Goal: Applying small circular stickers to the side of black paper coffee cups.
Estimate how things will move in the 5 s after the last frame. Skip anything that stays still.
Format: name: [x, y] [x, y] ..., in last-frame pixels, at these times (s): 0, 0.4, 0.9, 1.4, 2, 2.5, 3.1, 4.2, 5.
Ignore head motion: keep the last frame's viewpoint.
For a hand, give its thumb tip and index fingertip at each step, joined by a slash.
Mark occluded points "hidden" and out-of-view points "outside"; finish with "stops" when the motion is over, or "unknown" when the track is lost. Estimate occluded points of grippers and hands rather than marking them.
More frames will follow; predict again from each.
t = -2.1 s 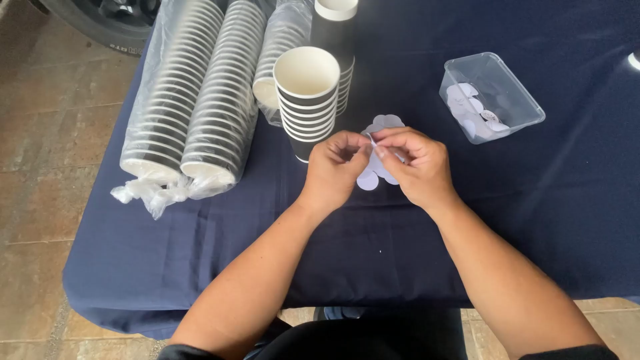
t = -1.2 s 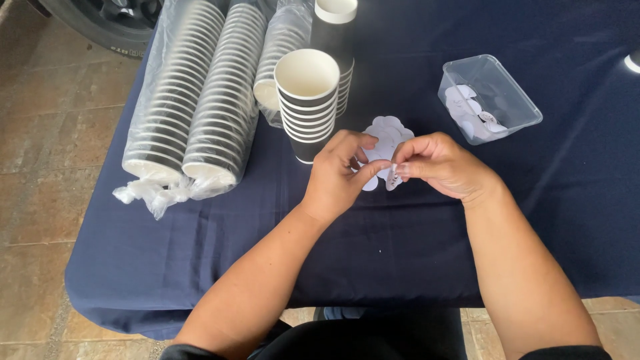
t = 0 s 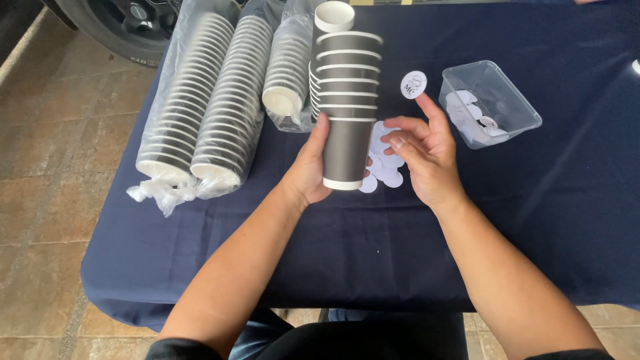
stack of black paper cups: [347, 108] [343, 107] [351, 109] [352, 109] [350, 109] [355, 111] [361, 112] [480, 102] [354, 177]
single black paper cup: [346, 153] [346, 150] [352, 150] [350, 148] [351, 149] [353, 152] [351, 158] [338, 139] [336, 120]
round white logo sticker: [413, 85] [412, 87] [419, 88] [380, 146] [363, 150] [365, 151] [358, 159] [345, 146] [340, 131]
left hand: [324, 112]/[361, 133] [374, 130]/[332, 113] [349, 124]/[359, 122] [340, 119]/[356, 120] [338, 124]/[349, 115] [344, 129]/[351, 115] [365, 143]/[353, 125] [350, 130]/[330, 100] [326, 126]/[324, 103]
right hand: [394, 142]/[418, 95] [371, 159]/[419, 100] [368, 160]/[424, 101] [393, 147]/[387, 140] [377, 152]/[371, 149] [369, 155]/[371, 151] [374, 151]/[385, 138] [486, 116]/[467, 90] [359, 187]/[339, 168]

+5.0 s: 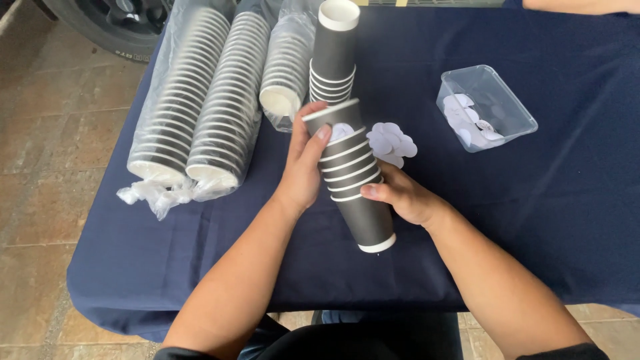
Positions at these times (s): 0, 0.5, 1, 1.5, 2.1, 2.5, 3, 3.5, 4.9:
stack of black paper cups: [353, 180] [316, 115] [296, 106] stops
single black paper cup: [335, 122] [317, 86] [295, 80] stops
blank white paper circle: hidden hidden hidden [476, 100] [400, 135] [369, 157] [339, 155] [355, 162] hidden
left hand: [326, 128]/[323, 104] [339, 135]/[277, 82] [303, 128]/[259, 83] [286, 137]/[244, 101] [357, 154]/[361, 153] [359, 153]/[364, 159] [346, 147]/[343, 161] [354, 174]/[348, 158] [352, 167]/[353, 159]
right hand: [360, 191]/[338, 171] [444, 116]/[437, 104] [471, 114]/[469, 110] [490, 93]/[480, 96] [407, 135]/[405, 134] [390, 150]/[380, 158] [466, 108]/[463, 98] [468, 97]/[462, 94] [455, 116]/[455, 108]

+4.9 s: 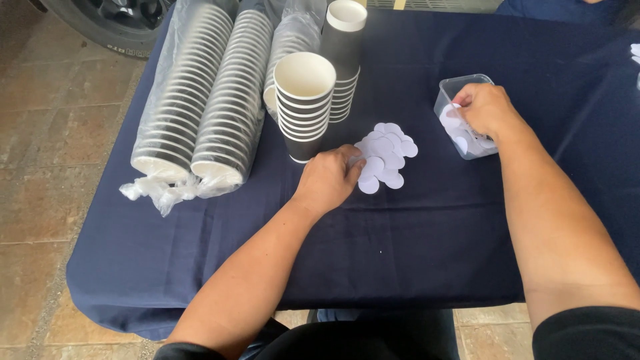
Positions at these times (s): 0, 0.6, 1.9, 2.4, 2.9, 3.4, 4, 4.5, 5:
round white logo sticker: [457, 107] [459, 84] [372, 149] stops
left hand: [356, 163]/[356, 155] [364, 157]/[366, 155] [373, 154]/[371, 154] [374, 157]/[375, 153] [376, 156]/[376, 151] stops
right hand: [454, 116]/[454, 109] [466, 80]/[462, 80] [380, 155]/[377, 152] [383, 153]/[380, 151] [381, 155]/[380, 150] [381, 155]/[380, 152] [379, 157]/[377, 155] stops

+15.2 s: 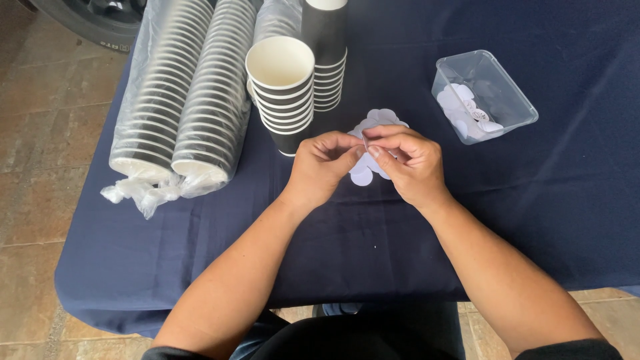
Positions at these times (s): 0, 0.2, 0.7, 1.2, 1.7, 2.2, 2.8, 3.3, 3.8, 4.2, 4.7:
stack of black paper cups: [283, 95] [283, 95] [283, 95] [283, 95] [283, 95] [283, 95] [283, 92] [338, 93] [348, 108] [361, 107] [338, 102]
single black paper cup: [280, 66] [280, 66] [280, 66] [280, 66] [280, 66] [280, 66] [279, 65] [329, 21] [347, 44] [369, 44] [336, 39]
round white logo sticker: [365, 142] [364, 140] [360, 146] [364, 143] [383, 160] [377, 182] [385, 109] [413, 77] [421, 75] [423, 77] [404, 113]
left hand: [367, 148]/[370, 142] [365, 148]/[368, 142] [359, 152]/[363, 148] [364, 150]/[366, 148] [371, 158]/[356, 142] [372, 170]/[354, 143] [312, 128]/[256, 100] [340, 114]/[356, 111] [365, 126]/[346, 110] [361, 133]/[352, 119] [322, 111]/[334, 102]
right hand: [368, 148]/[369, 145] [366, 148]/[368, 143] [360, 158]/[364, 149] [368, 149]/[368, 147] [394, 129]/[389, 119] [383, 176]/[383, 172] [401, 127]/[399, 115] [406, 126]/[420, 85] [371, 148]/[425, 88] [377, 148]/[428, 90] [419, 123]/[419, 114]

